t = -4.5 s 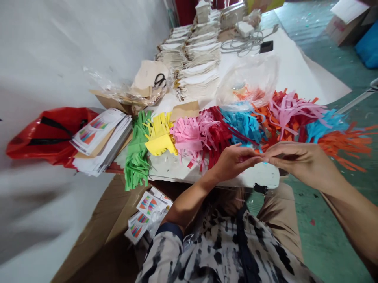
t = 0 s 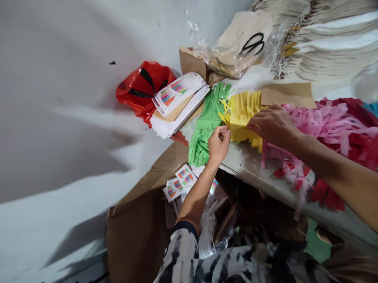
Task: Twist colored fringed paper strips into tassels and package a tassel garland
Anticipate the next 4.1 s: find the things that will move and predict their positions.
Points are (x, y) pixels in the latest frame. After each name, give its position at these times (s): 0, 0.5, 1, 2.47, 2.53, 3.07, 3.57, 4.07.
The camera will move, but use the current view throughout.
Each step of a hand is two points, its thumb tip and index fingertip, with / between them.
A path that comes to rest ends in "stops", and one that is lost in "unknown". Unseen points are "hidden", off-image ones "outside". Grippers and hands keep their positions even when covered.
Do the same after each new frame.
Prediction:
yellow fringed paper strip: (240, 129) (240, 127) (241, 124) (247, 130) (248, 130) (242, 127) (240, 126) (241, 119)
left hand: (230, 129)/(229, 129) (234, 125)/(231, 127) (236, 124)/(233, 127) (231, 132)/(231, 134) (231, 132)/(232, 135) (232, 131)/(233, 136) (232, 123)/(231, 130) (235, 116)/(233, 127)
right hand: (248, 125)/(253, 130) (247, 127)/(249, 128) (246, 126)/(245, 125) unknown

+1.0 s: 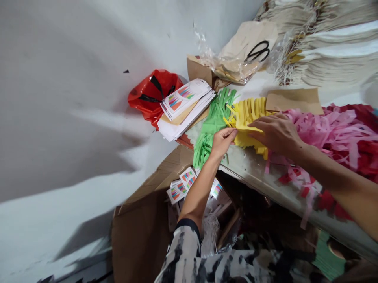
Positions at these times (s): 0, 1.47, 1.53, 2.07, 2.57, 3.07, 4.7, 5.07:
yellow fringed paper strip: (246, 129) (252, 135) (253, 135) (247, 132) (244, 131) (246, 124) outside outside
left hand: (241, 129)/(238, 131) (236, 137)/(236, 138) (236, 137)/(236, 139) (237, 136)/(238, 140) (237, 127)/(236, 134) (240, 121)/(238, 131) (301, 137)/(300, 137) outside

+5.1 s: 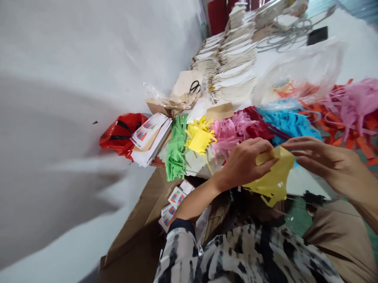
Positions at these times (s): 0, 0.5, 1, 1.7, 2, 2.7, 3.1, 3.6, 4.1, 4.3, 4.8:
yellow fringed paper strip: (276, 173) (314, 156) (331, 155) (311, 188) (310, 185) (304, 183) (301, 182) (318, 183) (321, 185) (315, 183) (325, 194)
left hand: (279, 158)/(277, 157) (295, 140)/(320, 131) (302, 163)/(310, 156) (284, 197)/(296, 196) (293, 192)/(292, 188) (291, 176)/(278, 180) (290, 180)/(275, 178) (298, 187)/(316, 182) (302, 201)/(318, 196) (286, 196)/(304, 194) (308, 213)/(320, 207)
right hand: (295, 159)/(284, 148) (352, 144)/(338, 134) (350, 189)/(347, 180) (327, 210)/(305, 198) (336, 201)/(324, 191) (322, 185)/(330, 194) (320, 182)/(331, 192) (316, 182)/(328, 190) (347, 214)/(334, 188) (321, 210)/(322, 187) (348, 219)/(331, 204)

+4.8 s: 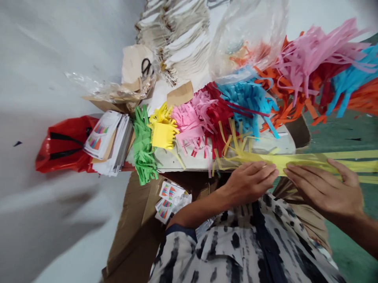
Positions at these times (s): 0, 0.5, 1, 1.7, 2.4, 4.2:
yellow fringed paper strip: (280, 163) (277, 162) (272, 161) (271, 160) (275, 158) (276, 158)
left hand: (267, 183)/(276, 176) (265, 168)/(257, 169) (259, 160)/(249, 162) (247, 167)/(253, 165) (266, 162)/(259, 161) (273, 160)/(267, 158)
right hand: (298, 179)/(284, 171) (298, 167)/(297, 163) (291, 158)/(296, 161) (297, 172)/(288, 160) (292, 160)/(291, 157) (291, 157)/(282, 159)

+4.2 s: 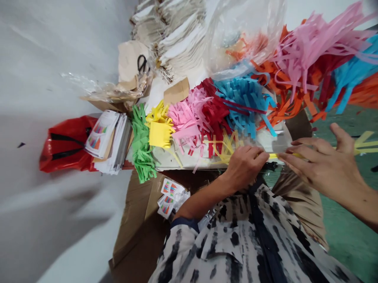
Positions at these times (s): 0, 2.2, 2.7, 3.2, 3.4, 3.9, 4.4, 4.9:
yellow fringed paper strip: (273, 156) (286, 149) (257, 191) (250, 186) (243, 179) (213, 144) (209, 135) (213, 152)
left hand: (269, 159)/(264, 157) (286, 155)/(281, 149) (313, 194)/(287, 179) (289, 167)/(276, 157) (273, 156)/(266, 151) (217, 108)/(217, 106) (212, 96)/(216, 102) (227, 121)/(226, 123)
right hand: (288, 155)/(278, 157) (295, 146)/(294, 142) (300, 160)/(291, 159) (277, 148)/(265, 148) (262, 144)/(256, 145) (232, 62)/(235, 65) (229, 58)/(230, 59) (224, 118)/(229, 114)

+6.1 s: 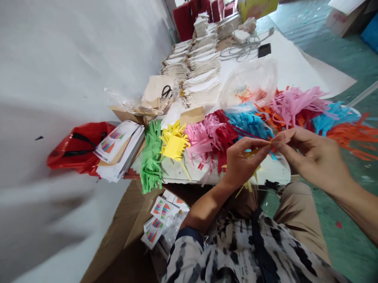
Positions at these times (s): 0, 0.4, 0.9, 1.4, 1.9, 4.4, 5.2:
left hand: (276, 145)/(271, 147) (279, 139)/(272, 142) (281, 144)/(276, 145) (281, 148)/(278, 150) (284, 149)/(279, 148) (168, 153)/(168, 155) (165, 151)/(168, 153)
right hand: (273, 144)/(275, 146) (271, 139)/(272, 138) (277, 143)/(277, 141) (280, 148)/(281, 147) (284, 146)/(285, 147) (176, 146)/(173, 144) (164, 148)/(167, 152)

